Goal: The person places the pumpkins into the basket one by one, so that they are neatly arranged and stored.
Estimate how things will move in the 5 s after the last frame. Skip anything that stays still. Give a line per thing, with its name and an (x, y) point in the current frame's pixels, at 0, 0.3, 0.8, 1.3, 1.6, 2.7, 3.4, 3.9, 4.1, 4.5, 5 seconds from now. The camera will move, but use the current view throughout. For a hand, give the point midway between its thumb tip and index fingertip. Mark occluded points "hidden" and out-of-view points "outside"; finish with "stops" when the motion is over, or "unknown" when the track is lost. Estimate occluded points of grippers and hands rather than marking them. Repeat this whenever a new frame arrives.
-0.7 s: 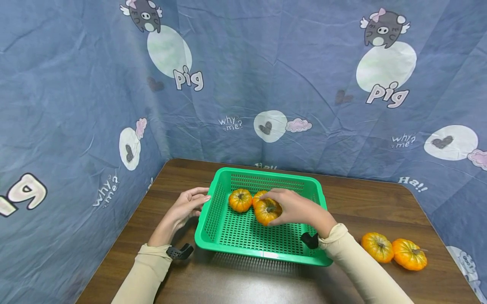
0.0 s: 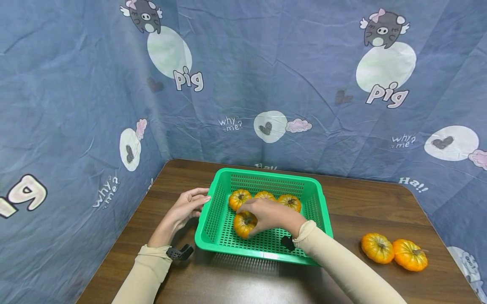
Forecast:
small orange pumpkin: (247, 225) (240, 228) stops
right hand: (234, 225) (230, 229) (227, 229) (227, 228) (230, 221) (284, 205) (327, 218) (356, 236) (365, 241) stops

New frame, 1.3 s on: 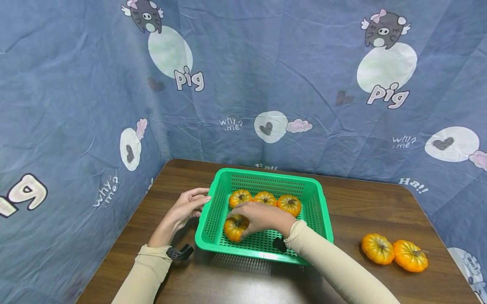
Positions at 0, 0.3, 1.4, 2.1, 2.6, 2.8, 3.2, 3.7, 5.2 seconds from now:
small orange pumpkin: (378, 249) (378, 249) (378, 249) (378, 249) (378, 249) (378, 249) (378, 248) (377, 247) (347, 218)
right hand: (227, 228) (230, 221) (284, 206) (328, 218) (356, 236) (365, 242) (366, 244) (363, 244) (334, 216)

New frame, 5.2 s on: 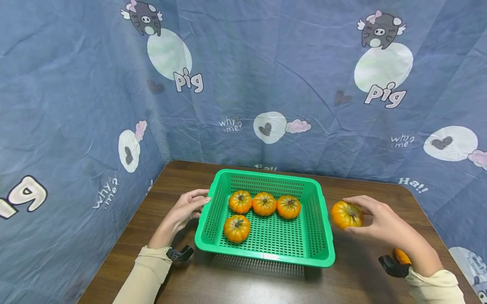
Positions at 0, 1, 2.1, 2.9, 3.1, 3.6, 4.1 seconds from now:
small orange pumpkin: (346, 216) (303, 208) (269, 223) (264, 230) stops
right hand: (334, 215) (291, 208) (259, 223) (255, 231) (254, 231) (255, 227) (266, 216)

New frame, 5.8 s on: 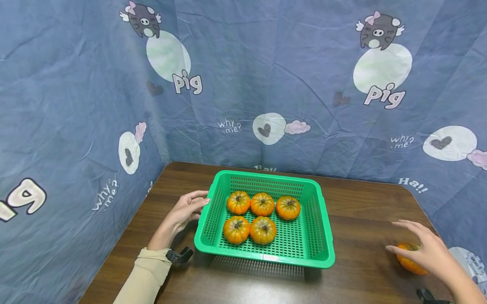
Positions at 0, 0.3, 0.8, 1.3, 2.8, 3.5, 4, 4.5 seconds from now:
small orange pumpkin: (412, 258) (412, 258) (412, 258) (411, 257) (367, 226) (338, 214) (319, 212) (302, 216)
right hand: (379, 233) (392, 240) (397, 245) (397, 248) (353, 222) (324, 212) (305, 212) (288, 216)

